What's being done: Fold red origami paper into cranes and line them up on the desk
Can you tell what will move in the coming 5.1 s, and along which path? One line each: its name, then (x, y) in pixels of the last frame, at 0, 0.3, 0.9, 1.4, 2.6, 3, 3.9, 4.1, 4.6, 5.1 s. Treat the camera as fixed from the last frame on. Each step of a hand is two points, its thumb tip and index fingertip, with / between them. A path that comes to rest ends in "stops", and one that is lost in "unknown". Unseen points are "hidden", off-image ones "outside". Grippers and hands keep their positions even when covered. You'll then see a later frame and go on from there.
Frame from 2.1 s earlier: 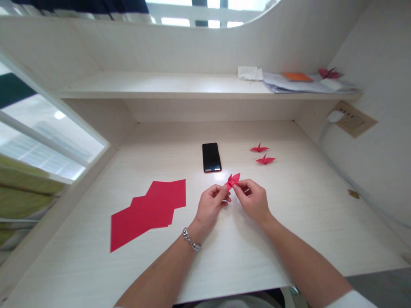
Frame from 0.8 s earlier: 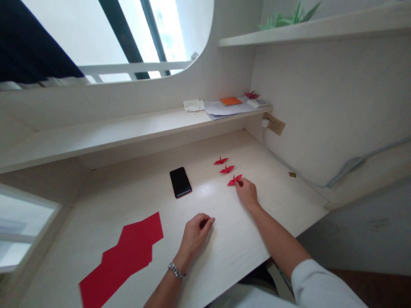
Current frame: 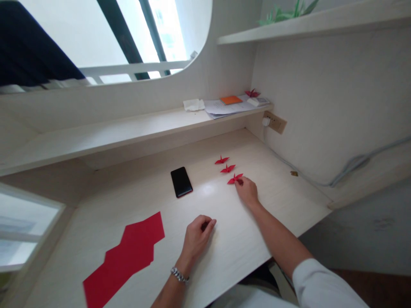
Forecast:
red origami paper sheet: (148, 232) (148, 232) (148, 232) (148, 236) (191, 213) (201, 219) (204, 233) (204, 230) (202, 218) (196, 207)
left hand: (215, 222)/(214, 225) (215, 222)/(214, 225) (155, 252)/(157, 251) (148, 237)/(131, 245) (194, 223)/(186, 212) (191, 234)/(188, 226) (209, 258)/(203, 234) (203, 237)/(194, 218) (200, 221)/(194, 212) (194, 208)/(190, 202)
right hand: (237, 182)/(236, 181) (237, 183)/(240, 179) (219, 200)/(221, 200) (219, 200)/(221, 201) (200, 216)/(200, 209) (206, 213)/(208, 211) (218, 255)/(209, 232) (213, 238)/(206, 231) (208, 215)/(206, 206) (203, 213)/(201, 211)

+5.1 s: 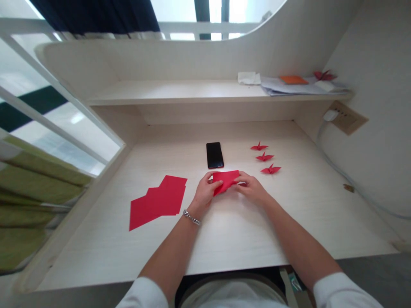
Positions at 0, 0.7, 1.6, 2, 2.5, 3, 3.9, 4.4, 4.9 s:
red origami paper sheet: (225, 181) (226, 177) (228, 184) (229, 184) (228, 186) (230, 188) (230, 192) (231, 197) (231, 197)
left hand: (225, 181)/(220, 174) (224, 179)/(223, 176) (225, 181)/(225, 179) (224, 181)/(224, 178) (226, 183)/(224, 178) (227, 185)/(225, 182) (231, 187)/(230, 189) stops
right hand: (232, 188)/(230, 186) (236, 176)/(237, 177) (233, 181)/(232, 177) (233, 180)/(232, 178) (234, 182)/(231, 179) (235, 183)/(232, 180) (234, 183)/(233, 176) (233, 183)/(232, 180) (232, 184)/(232, 181)

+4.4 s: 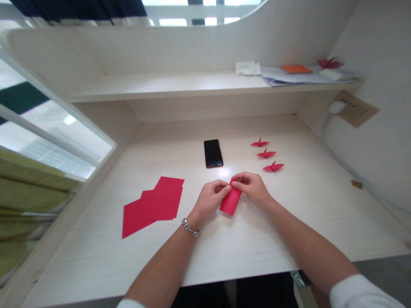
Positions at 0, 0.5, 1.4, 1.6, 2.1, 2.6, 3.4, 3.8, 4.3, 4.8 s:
red origami paper sheet: (231, 199) (231, 199) (233, 199) (232, 199) (231, 193) (229, 191) (236, 180) stops
left hand: (232, 188)/(233, 189) (232, 188)/(233, 190) (232, 186)/(231, 189) (231, 185)/(230, 188) (227, 183)/(227, 185) (226, 181)/(226, 184) (235, 189)/(233, 189) (238, 197)/(236, 187) (235, 194)/(236, 186) (233, 186)/(233, 189)

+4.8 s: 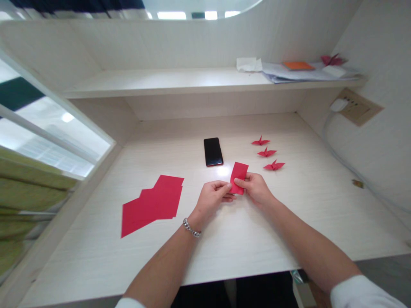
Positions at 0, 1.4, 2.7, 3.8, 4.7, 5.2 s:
red origami paper sheet: (238, 178) (232, 176) (229, 186) (232, 197) (224, 187) (231, 186)
left hand: (234, 185)/(234, 188) (232, 183)/(229, 185) (230, 183)/(229, 181) (230, 185)/(230, 187) (216, 174)/(217, 181) (224, 181)/(225, 184)
right hand: (235, 181)/(234, 180) (232, 178)/(235, 183) (231, 183)/(234, 186) (233, 188)/(232, 191) (240, 185)/(239, 187) (237, 180)/(239, 183)

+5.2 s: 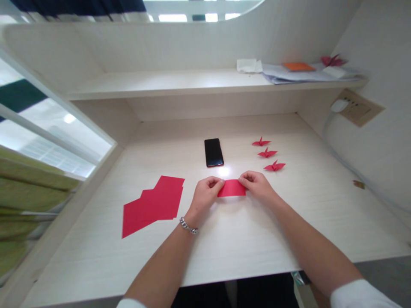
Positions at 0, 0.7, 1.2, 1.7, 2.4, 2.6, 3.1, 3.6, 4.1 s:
red origami paper sheet: (231, 187) (241, 189) (227, 187) (228, 196) stops
left hand: (225, 182)/(225, 185) (221, 184)/(222, 188) (227, 184)/(226, 183) (231, 188)/(231, 188) (227, 188)/(228, 186) (229, 189)/(229, 188) (228, 191)/(231, 190) (228, 191)/(231, 187) (231, 189)/(228, 184)
right hand: (238, 181)/(239, 183) (245, 178)/(245, 179) (237, 185)/(238, 180) (236, 186)/(236, 186) (238, 189)/(235, 185) (238, 190)/(236, 186) (239, 186)/(235, 185) (235, 191)/(233, 189) (234, 189)/(233, 185)

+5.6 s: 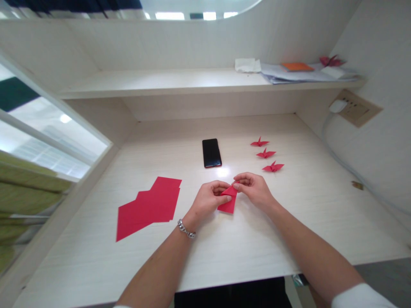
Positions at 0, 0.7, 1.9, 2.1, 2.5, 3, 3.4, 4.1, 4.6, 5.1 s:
left hand: (233, 199)/(232, 188) (227, 192)/(231, 188) (233, 189)/(234, 190) (234, 191)/(234, 191) (234, 192)/(234, 192) (234, 193)/(234, 193) (234, 190)/(233, 192) (231, 189)/(232, 182) (231, 191)/(233, 183) (232, 187)/(232, 192)
right hand: (234, 187)/(234, 180) (233, 190)/(231, 188) (233, 185)/(234, 178) (232, 186)/(233, 185) (233, 186)/(233, 186) (234, 187)/(234, 186) (236, 180)/(233, 186) (235, 180)/(235, 184) (235, 181)/(235, 185) (232, 186)/(232, 188)

